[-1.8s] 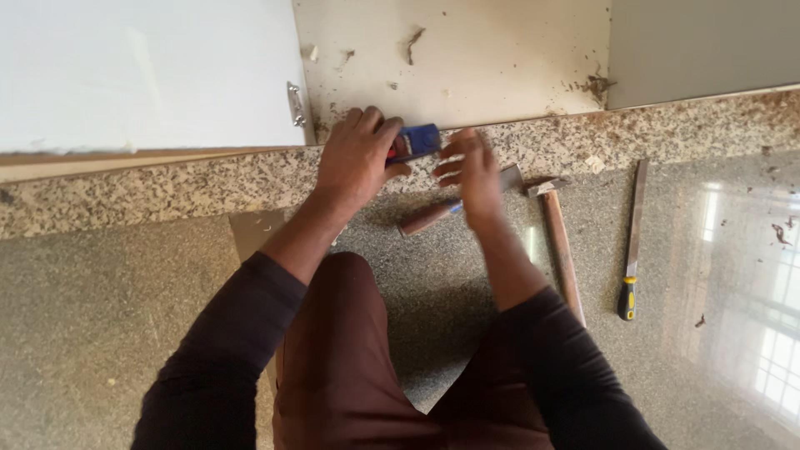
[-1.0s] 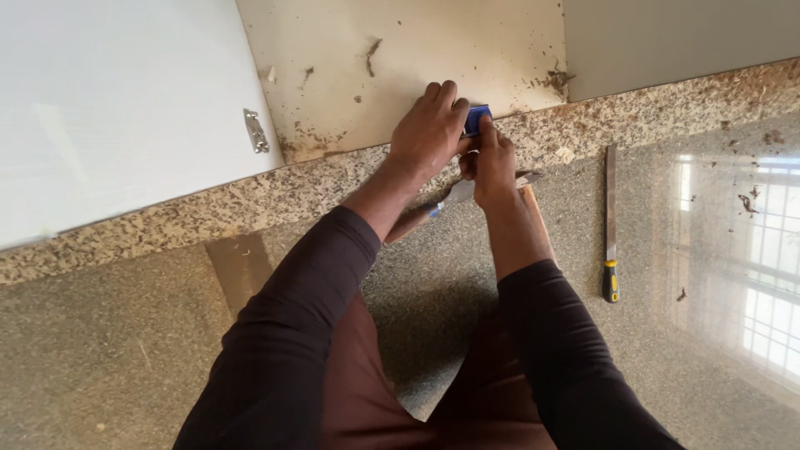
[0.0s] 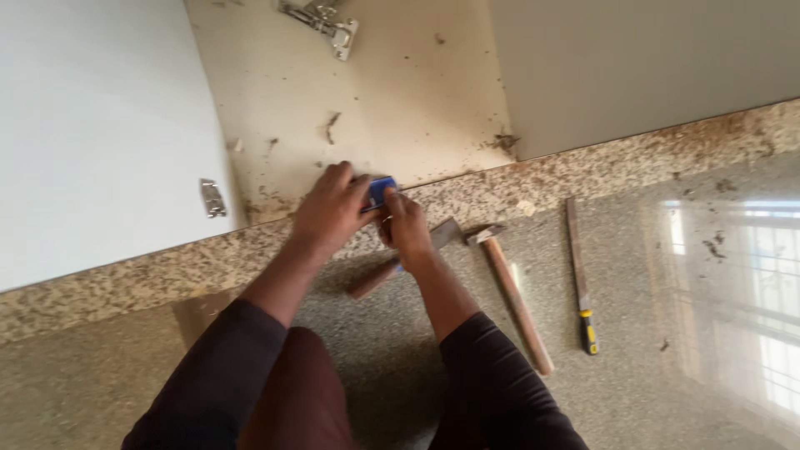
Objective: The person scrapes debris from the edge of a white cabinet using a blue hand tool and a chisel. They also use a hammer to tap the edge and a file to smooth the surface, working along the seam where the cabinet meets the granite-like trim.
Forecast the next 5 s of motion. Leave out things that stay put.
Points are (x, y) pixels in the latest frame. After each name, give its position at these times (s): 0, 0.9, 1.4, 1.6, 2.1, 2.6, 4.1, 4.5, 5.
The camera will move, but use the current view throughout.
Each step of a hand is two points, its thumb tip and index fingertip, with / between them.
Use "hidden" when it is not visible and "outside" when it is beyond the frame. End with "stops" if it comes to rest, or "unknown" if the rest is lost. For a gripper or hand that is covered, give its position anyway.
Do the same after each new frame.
blue hand plane: (368, 196) (489, 174) (356, 203) (475, 169) (385, 194) (375, 200) (376, 195) (432, 179) (482, 172)
left hand: (379, 217)/(371, 183) (483, 176)/(483, 163) (375, 219)/(368, 183) (477, 188)/(473, 155) (399, 207)/(393, 176) (386, 217)/(386, 179) (388, 213)/(385, 180) (433, 193)/(431, 165) (484, 189)/(481, 155)
right hand: (401, 193)/(389, 215) (510, 168)/(490, 191) (387, 202)/(379, 224) (493, 168)/(479, 187) (414, 193)/(403, 211) (401, 194)/(387, 214) (407, 195)/(390, 212) (454, 179)/(434, 194) (504, 170)/(486, 186)

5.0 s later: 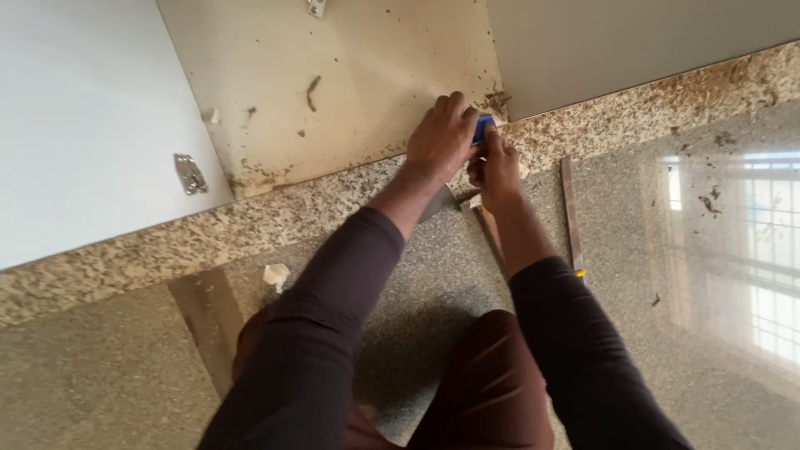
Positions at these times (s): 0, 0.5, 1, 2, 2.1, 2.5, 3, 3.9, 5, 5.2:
blue hand plane: (470, 134) (438, 146) (357, 172) (468, 138) (413, 152) (478, 133) (403, 159) (470, 134) stops
left hand: (473, 152)/(468, 116) (444, 150)/(435, 124) (374, 189)/(367, 152) (468, 154)/(465, 120) (419, 170)/(412, 136) (473, 133)/(477, 112) (417, 171)/(409, 138) (468, 145)/(470, 113) (475, 121)/(456, 105) (469, 147)/(467, 119)
right hand: (493, 131)/(475, 149) (458, 140)/(444, 163) (386, 167)/(373, 184) (487, 141)/(472, 162) (436, 145)/(427, 169) (498, 130)/(481, 149) (428, 149)/(418, 161) (489, 133)/(472, 150) (486, 135)/(474, 154) (496, 134)/(477, 152)

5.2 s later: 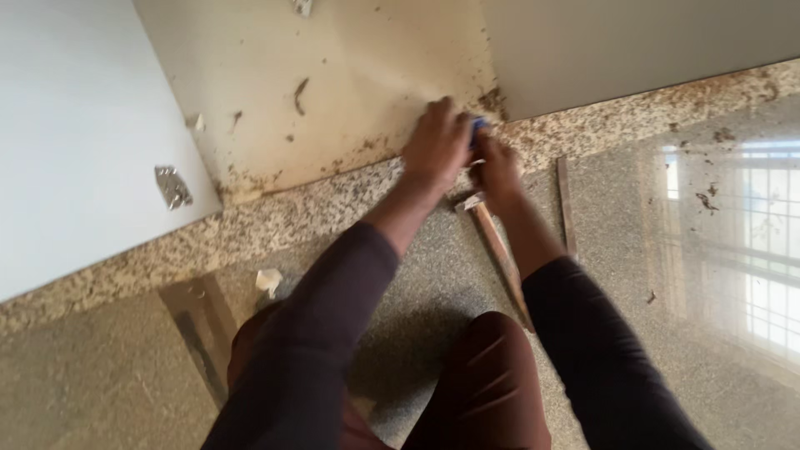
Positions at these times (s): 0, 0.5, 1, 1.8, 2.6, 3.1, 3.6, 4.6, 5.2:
blue hand plane: (465, 135) (469, 139) (405, 153) (468, 132) (394, 165) (417, 156) (423, 153) (461, 139) (411, 166)
left hand: (460, 146)/(457, 118) (468, 146)/(467, 115) (420, 166)/(414, 130) (466, 143)/(468, 116) (405, 180)/(402, 144) (420, 169)/(421, 139) (422, 170)/(420, 136) (459, 142)/(461, 124) (422, 183)/(417, 147)
right hand: (487, 133)/(468, 152) (486, 131)/(472, 152) (432, 149)/(420, 165) (487, 129)/(469, 145) (420, 159)/(411, 177) (442, 150)/(427, 167) (446, 149)/(431, 166) (480, 139)/(465, 154) (440, 159)/(429, 176)

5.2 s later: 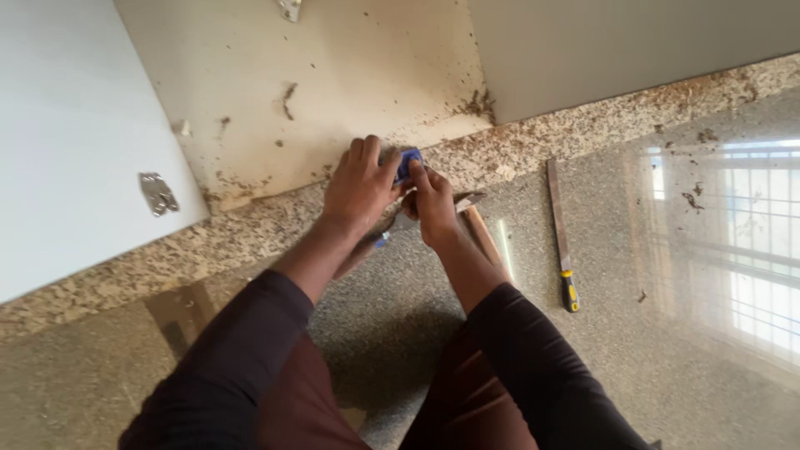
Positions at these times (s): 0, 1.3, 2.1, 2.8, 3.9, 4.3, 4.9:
blue hand plane: (395, 169) (332, 178) (413, 156) (442, 146) (309, 194) (418, 151) (446, 143)
left hand: (406, 186)/(401, 149) (346, 194)/(336, 159) (422, 167)/(418, 134) (442, 157)/(442, 125) (318, 212)/(305, 173) (423, 164)/(418, 135) (445, 161)/(443, 126)
right hand: (424, 161)/(413, 179) (359, 174)/(350, 192) (438, 148)/(425, 165) (464, 137)/(453, 153) (333, 184)/(329, 203) (437, 146)/(426, 163) (468, 140)/(452, 156)

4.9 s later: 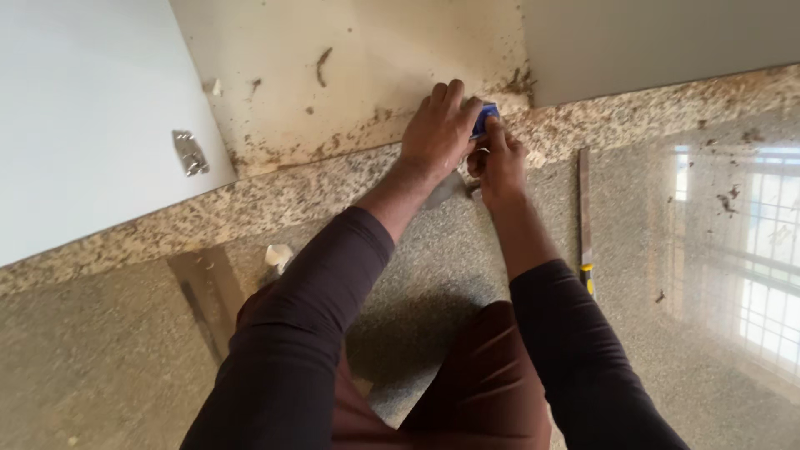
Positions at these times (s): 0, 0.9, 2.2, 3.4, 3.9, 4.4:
blue hand plane: (472, 124) (356, 157) (374, 153) (399, 144) (449, 132) (472, 130)
left hand: (469, 143)/(471, 105) (366, 180)/(362, 139) (387, 170)/(381, 132) (410, 159)/(407, 121) (451, 149)/(455, 111) (476, 129)/(479, 107)
right hand: (496, 122)/(477, 137) (385, 153)/(372, 170) (396, 147)/(388, 162) (420, 134)/(408, 157) (466, 125)/(450, 146) (493, 133)/(468, 144)

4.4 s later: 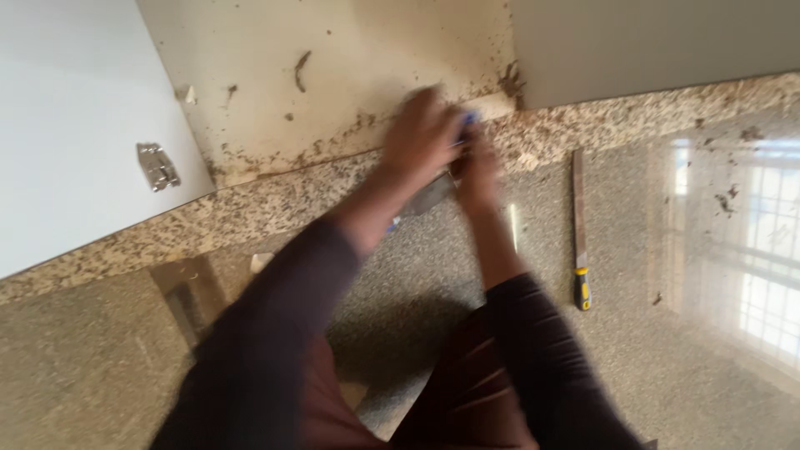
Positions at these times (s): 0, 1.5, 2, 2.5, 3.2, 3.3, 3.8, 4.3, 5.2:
blue hand plane: (455, 130) (492, 170) (406, 137) (273, 184) (303, 156) (364, 144) (389, 141) (311, 155) (345, 154)
left hand: (459, 129)/(461, 107) (393, 170)/(339, 126) (378, 166)/(368, 168) (271, 188)/(304, 191) (302, 155)/(329, 170) (360, 142)/(381, 160) (386, 145)/(406, 156) (310, 159)/(332, 169) (345, 158)/(370, 166)
right hand: (477, 133)/(452, 145) (521, 150)/(490, 144) (413, 156)/(396, 114) (294, 198)/(257, 171) (317, 182)/(287, 143) (359, 176)/(332, 133) (395, 168)/(375, 126) (327, 185)/(302, 149) (347, 178)/(323, 145)

